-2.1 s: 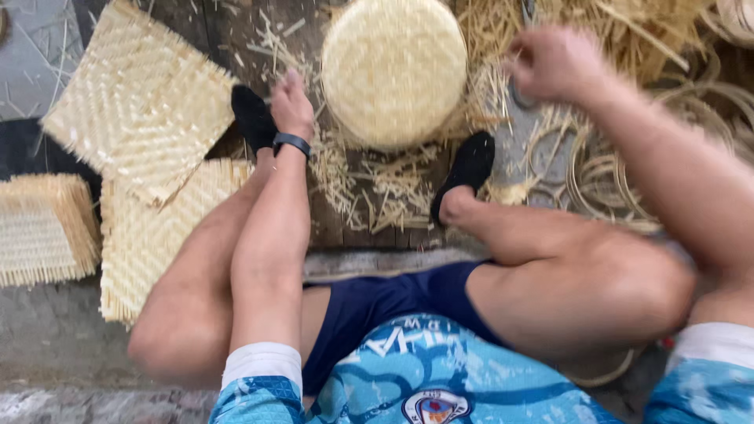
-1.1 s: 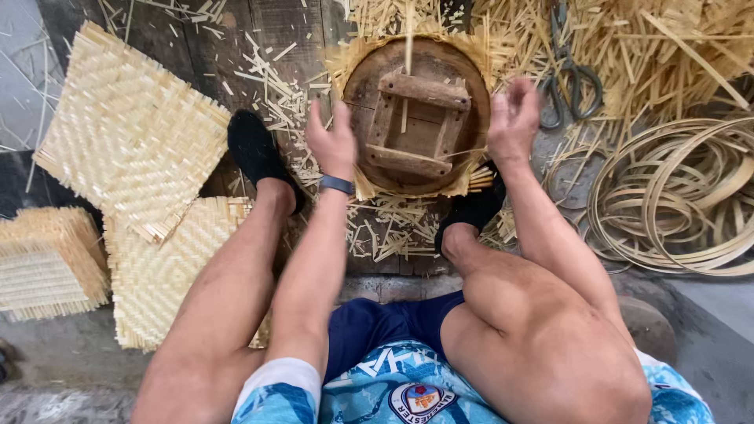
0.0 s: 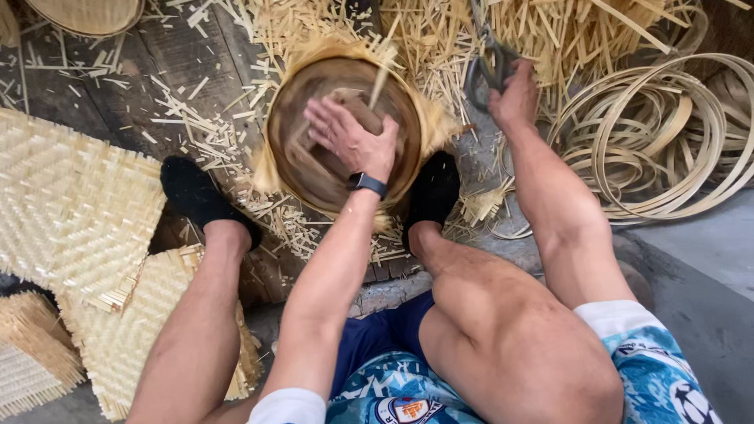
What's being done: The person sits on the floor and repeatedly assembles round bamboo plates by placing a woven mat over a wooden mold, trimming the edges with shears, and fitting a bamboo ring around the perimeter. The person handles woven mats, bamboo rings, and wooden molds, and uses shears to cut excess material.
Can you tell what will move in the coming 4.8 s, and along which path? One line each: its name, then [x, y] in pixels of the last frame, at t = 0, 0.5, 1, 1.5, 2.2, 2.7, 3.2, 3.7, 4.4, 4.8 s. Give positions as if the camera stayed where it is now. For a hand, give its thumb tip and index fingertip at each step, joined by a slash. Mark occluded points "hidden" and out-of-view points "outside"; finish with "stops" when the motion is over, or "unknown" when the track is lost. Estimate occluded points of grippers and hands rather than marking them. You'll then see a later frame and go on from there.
round wooden mold: [344, 134] [339, 118] [340, 119] [344, 122] [341, 124] [339, 122] [343, 127] [339, 130] [327, 124] [330, 122]
round woven bamboo plate: [344, 130] [339, 118] [340, 118] [344, 122] [341, 124] [339, 122] [343, 127] [339, 130] [327, 124] [330, 122]
large metal shears: [489, 57] [458, 120] [427, 83] [415, 68] [443, 76] [441, 75] [430, 76] [425, 76] [396, 68] [405, 69]
left hand: [387, 115]/[320, 96] [392, 132]/[353, 85] [392, 137]/[356, 85] [385, 160]/[379, 102] [381, 159]/[345, 111] [388, 161]/[356, 109] [381, 181]/[364, 124] [356, 195]/[367, 133] [389, 138]/[333, 96] [382, 162]/[351, 101]
right hand: [491, 91]/[512, 62] [454, 137]/[472, 119] [436, 88]/[451, 65] [433, 75]/[451, 57] [458, 82]/[475, 80] [448, 83]/[464, 72] [451, 76]/[466, 70] [446, 85]/[468, 77] [422, 79]/[432, 59] [423, 79]/[440, 57]

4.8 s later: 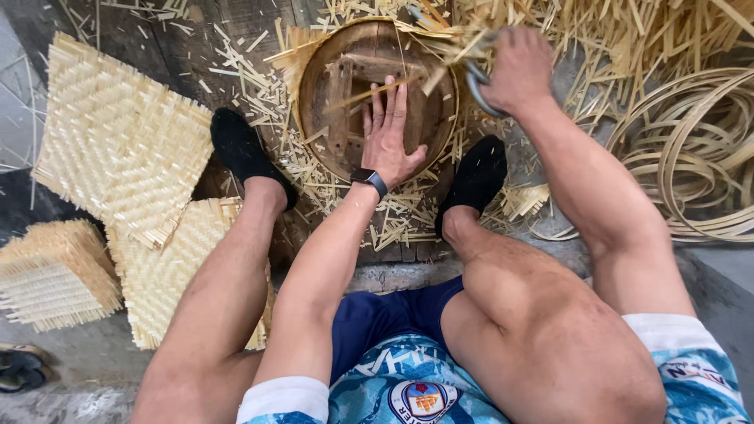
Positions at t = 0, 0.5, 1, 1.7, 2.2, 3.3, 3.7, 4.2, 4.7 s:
round wooden mold: [377, 101] [381, 102] [380, 102] [388, 101] [388, 104] [389, 114] [398, 117] stops
round woven bamboo plate: [377, 101] [382, 101] [382, 102] [391, 100] [390, 103] [391, 113] [404, 112] [406, 114] [396, 114]
large metal shears: [464, 52] [456, 47] [455, 46] [500, 57] [496, 57] [574, 44] [596, 75] stops
left hand: [424, 148]/[402, 82] [409, 163]/[416, 98] [444, 110]/[388, 80] [431, 158]/[413, 97] [410, 178]/[416, 115] [393, 187]/[416, 134] [408, 35]/[405, 30] [431, 36]/[413, 32] [326, 81]/[321, 80]
right hand: [481, 64]/[504, 42] [475, 58]/[506, 32] [484, 55]/[499, 36] [516, 56]/[533, 63] [511, 63]/[529, 56] [561, 58]/[589, 39] [481, 117]/[487, 109] [471, 111]/[479, 113] [566, 80]/[568, 72]

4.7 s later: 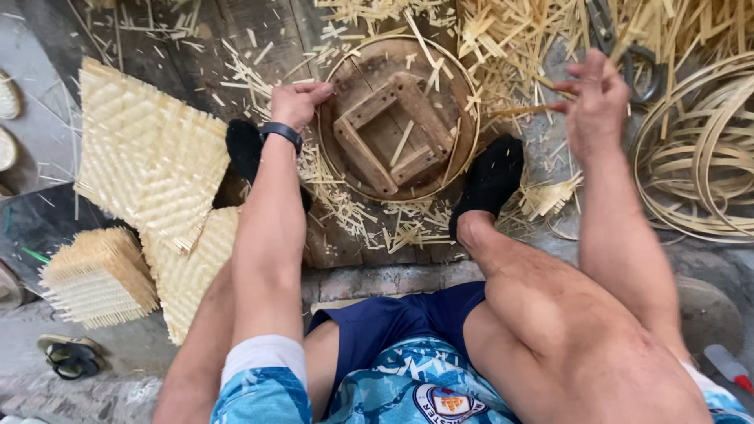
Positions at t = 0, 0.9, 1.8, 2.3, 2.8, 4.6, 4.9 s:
round wooden mold: [398, 120] [399, 99] [396, 78] [463, 136] [464, 122] hidden hidden
round woven bamboo plate: [398, 118] [395, 101] [353, 62] outside hidden hidden hidden
square woven bamboo mat: [151, 153] [151, 153] [151, 153] [151, 153] [151, 153] [376, 58] [381, 73]
left hand: [327, 90]/[323, 89] [346, 153]/[347, 158] [340, 165]/[315, 144] outside [247, 78]/[212, 31] [144, 57]/[144, 54] [294, 103]/[285, 97]
right hand: [572, 73]/[576, 64] [472, 114]/[473, 105] [377, 119]/[382, 85] [502, 157]/[482, 133] [510, 141]/[481, 115] [457, 106]/[457, 65] [442, 77]/[454, 70]

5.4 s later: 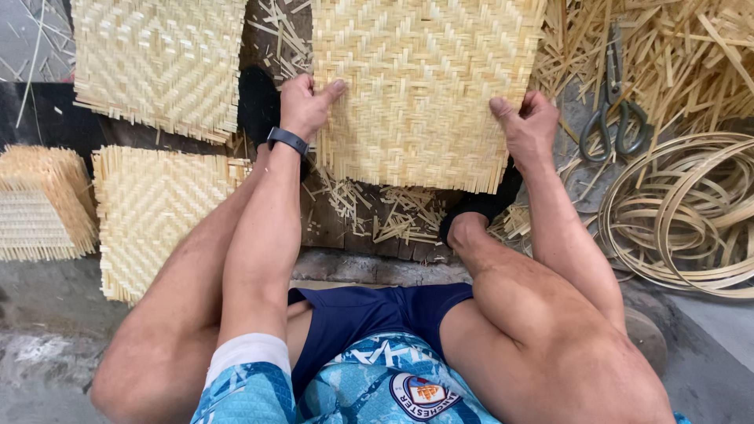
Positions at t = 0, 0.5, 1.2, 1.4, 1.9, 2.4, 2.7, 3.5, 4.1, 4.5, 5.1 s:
square woven bamboo mat: [422, 80] [431, 80] [424, 77] [438, 80] [460, 89] stops
thin bamboo ring: hidden hidden hidden hidden outside outside outside [671, 423] [549, 367] [634, 155] [514, 190]
left hand: [343, 81]/[327, 94] [355, 97]/[339, 102] [348, 86]/[337, 84] [357, 90]/[340, 95] [346, 74]/[293, 45] [342, 47]/[293, 26] [351, 43]/[310, 19] [565, 295]/[606, 246] [395, 181]/[407, 250] [218, 98]/[282, 160] [276, 42]/[290, 119]
right hand: [493, 97]/[508, 102] [418, 135]/[426, 89] [425, 141]/[431, 94] [490, 132]/[512, 95] [666, 235]/[683, 234] [747, 289]/outside outside outside [431, 268]/[450, 267] unknown

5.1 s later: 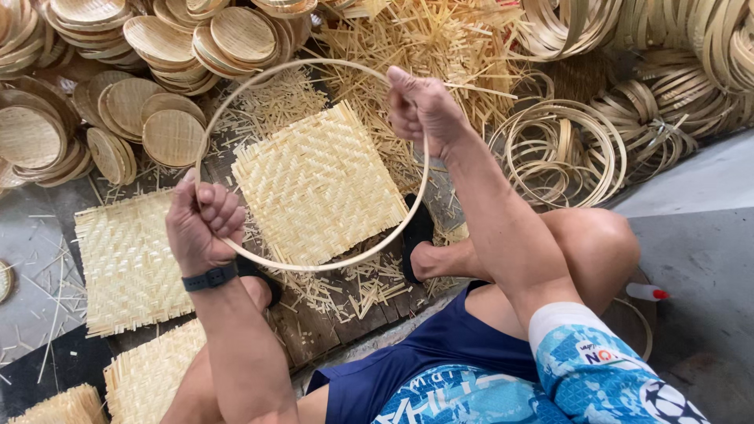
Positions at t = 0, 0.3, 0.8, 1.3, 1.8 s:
thin bamboo ring: [312, 165] [279, 135] [316, 193] [322, 201] [322, 205]
left hand: [181, 169]/[200, 199] [164, 179]/[190, 192] [262, 225]/[256, 222] [272, 232]/[262, 232] [274, 237]/[267, 234]
right hand: [392, 67]/[402, 104] [379, 85]/[370, 97] [369, 162]/[363, 147] [369, 172]/[373, 169] [368, 177]/[372, 173]

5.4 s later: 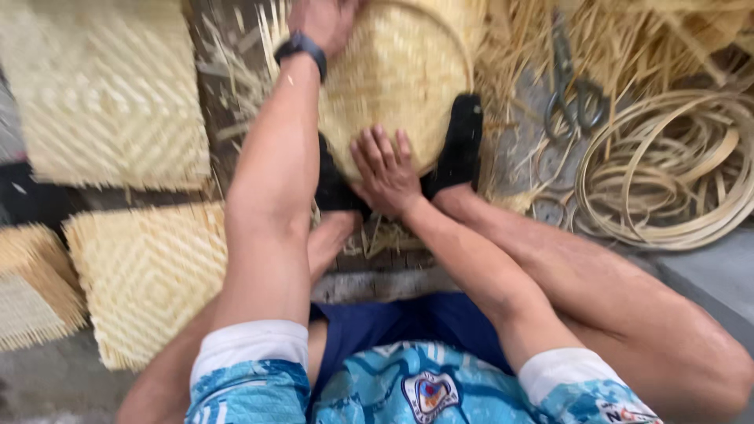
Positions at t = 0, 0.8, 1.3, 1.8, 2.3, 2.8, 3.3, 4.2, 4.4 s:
round wooden mold: hidden hidden hidden hidden hidden hidden [414, 109] [407, 127] [410, 139]
square woven bamboo mat: [391, 88] [417, 102] [416, 95] [415, 85] [406, 98] [397, 111] [432, 97] [423, 125] [424, 139]
thin bamboo ring: [389, 92] [404, 105] [399, 101] [399, 88] [385, 77] [383, 111] [406, 108] [402, 127] [404, 139]
left hand: outside outside/[387, 0] [345, 11]/[329, 38] [331, 22]/[327, 58] [308, 66]/[302, 68] [293, 96]/[309, 100] [273, 74]/[330, 77] [379, 142]/[358, 87] [378, 136]/[371, 91]
right hand: [353, 184]/[355, 143] outside/[480, 3] [476, 1]/[462, 32] outside/[472, 28] [523, 77]/[531, 77] [473, 89]/[473, 95] [541, 56]/[498, 66] [431, 118]/[420, 80] [432, 133]/[426, 99]

